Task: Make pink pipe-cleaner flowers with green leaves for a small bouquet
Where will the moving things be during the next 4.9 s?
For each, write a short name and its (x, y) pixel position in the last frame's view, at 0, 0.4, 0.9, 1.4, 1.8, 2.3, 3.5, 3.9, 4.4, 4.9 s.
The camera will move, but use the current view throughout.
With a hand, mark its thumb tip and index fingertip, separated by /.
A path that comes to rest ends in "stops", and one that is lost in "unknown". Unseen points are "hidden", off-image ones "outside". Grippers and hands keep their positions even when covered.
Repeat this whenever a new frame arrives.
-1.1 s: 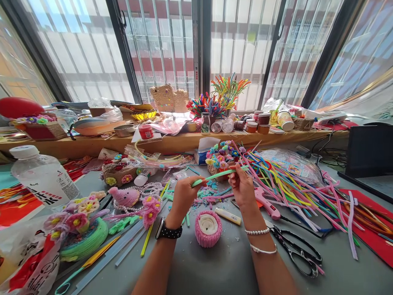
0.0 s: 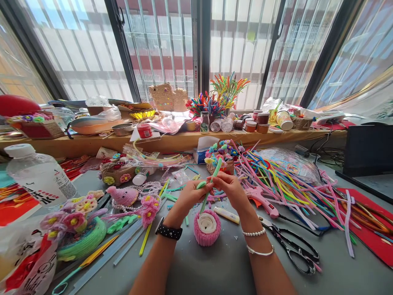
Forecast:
light green pipe-cleaner leaf piece: (211, 182) (218, 178) (220, 178) (219, 177) (214, 176) (210, 177) (199, 176) (200, 179) (197, 179) (197, 176)
left hand: (215, 185)/(213, 196) (215, 190)/(216, 197) (214, 191)/(216, 197) (210, 183)/(210, 184) (205, 178)/(204, 172) (202, 175)/(201, 173) (198, 174)/(198, 174) (200, 174)/(198, 176) (197, 173)/(195, 178) (194, 170)/(191, 176)
right hand: (214, 178)/(209, 180) (226, 169)/(223, 169) (228, 168)/(227, 164) (231, 168)/(228, 164) (227, 171)/(221, 165) (221, 174)/(216, 167) (206, 182)/(200, 178) (197, 189)/(199, 181) (197, 187)/(197, 192) (204, 184)/(202, 186)

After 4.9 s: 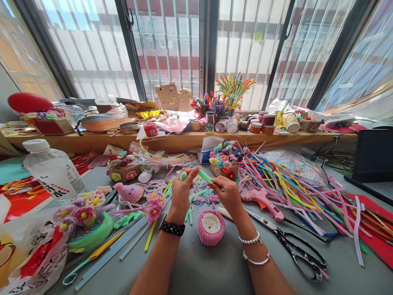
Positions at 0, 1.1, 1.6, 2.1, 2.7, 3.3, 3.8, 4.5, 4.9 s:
light green pipe-cleaner leaf piece: (203, 175) (211, 179) (203, 182) hidden hidden hidden hidden hidden hidden
light green pipe-cleaner leaf piece: hidden hidden hidden hidden (183, 181) (195, 178) (209, 179) (211, 173) (212, 173)
left hand: (200, 170)/(197, 175) (213, 183)/(212, 182) (205, 184)/(205, 194) unknown
right hand: (209, 183)/(207, 186) (219, 179)/(212, 173) (211, 184)/(204, 179) (212, 184)/(206, 181) (208, 186)/(205, 180) (215, 179)/(212, 178) (213, 181)/(211, 180) (225, 173)/(227, 176) (224, 174)/(224, 176)

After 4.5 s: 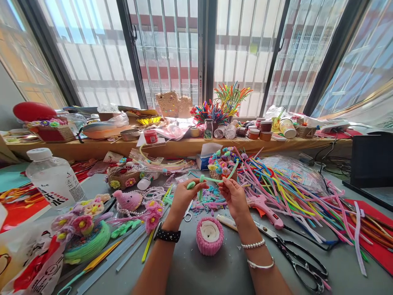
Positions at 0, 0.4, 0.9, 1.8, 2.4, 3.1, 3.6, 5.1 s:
left hand: (206, 182)/(207, 183) (207, 182)/(208, 183) (205, 179)/(208, 182) (211, 183)/(212, 185) (216, 186)/(216, 187) (220, 190)/(215, 200) (216, 186)/(215, 188) (216, 185)/(217, 191)
right hand: (224, 179)/(225, 183) (222, 180)/(223, 182) (224, 180)/(224, 180) (222, 181)/(222, 182) (219, 182)/(218, 181) stops

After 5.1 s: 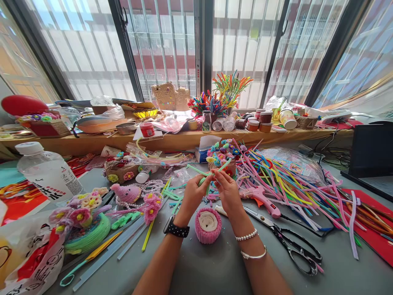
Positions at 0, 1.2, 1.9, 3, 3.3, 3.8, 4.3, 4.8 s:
light green pipe-cleaner leaf piece: (210, 174) (206, 182) (213, 180) (214, 179) (216, 178) (217, 174) stops
left hand: (213, 177)/(214, 183) (210, 187)/(203, 201) (210, 188)/(206, 201) (212, 184)/(210, 182) (212, 183)/(211, 180) stops
right hand: (216, 173)/(214, 171) (209, 180)/(205, 184) (216, 174)/(214, 179) (222, 170)/(222, 176) (223, 170)/(222, 176) (215, 175)/(211, 174) (216, 174)/(214, 177) (217, 175)/(214, 176)

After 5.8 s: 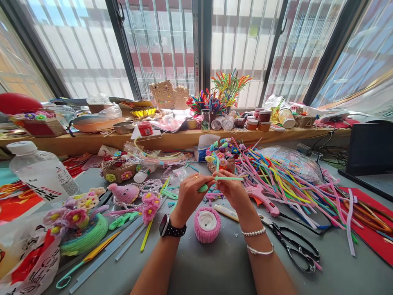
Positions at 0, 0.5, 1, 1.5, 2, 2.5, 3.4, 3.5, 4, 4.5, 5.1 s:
light green pipe-cleaner leaf piece: (217, 177) (215, 177) (215, 181) (214, 179) (213, 178) (213, 188) (213, 179) stops
left hand: (214, 183)/(215, 181) (211, 182)/(212, 179) (211, 184)/(210, 183) (210, 183)/(210, 180) (209, 180)/(209, 186) (212, 188)/(207, 197) (216, 184)/(218, 184) (216, 184)/(218, 184) (216, 181)/(216, 189) (218, 181)/(215, 187) (219, 183)/(216, 194)
right hand: (217, 176)/(215, 176) (219, 172)/(218, 180) (215, 183)/(216, 188) (217, 179)/(216, 185) (213, 182)/(214, 185) (214, 193)/(212, 181) (215, 176)/(214, 177) (216, 176)/(214, 177) (217, 177)/(213, 177) (216, 174)/(215, 174) (218, 172)/(215, 173)

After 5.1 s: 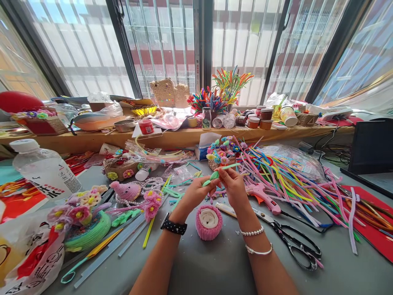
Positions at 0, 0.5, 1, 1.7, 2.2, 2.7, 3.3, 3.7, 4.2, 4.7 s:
light green pipe-cleaner leaf piece: (215, 175) (215, 177) (214, 173) (213, 172) (212, 176) (213, 177) (212, 182) (211, 182) (214, 178) (210, 176)
left hand: (220, 181)/(218, 192) (217, 185)/(210, 196) (217, 180)/(211, 189) (215, 181)/(210, 190) (211, 181)/(205, 192) (207, 174)/(208, 169) (201, 173)/(203, 174) (200, 173)/(202, 174) (212, 179)/(212, 183) (215, 180)/(212, 189)
right hand: (220, 170)/(217, 171) (218, 173)/(215, 179) (216, 172)/(218, 168) (215, 173)/(214, 168) (220, 171)/(216, 169) (218, 172)/(215, 170) (216, 177)/(210, 177) (215, 178)/(211, 177) (218, 171)/(215, 171) (214, 173)/(212, 174)

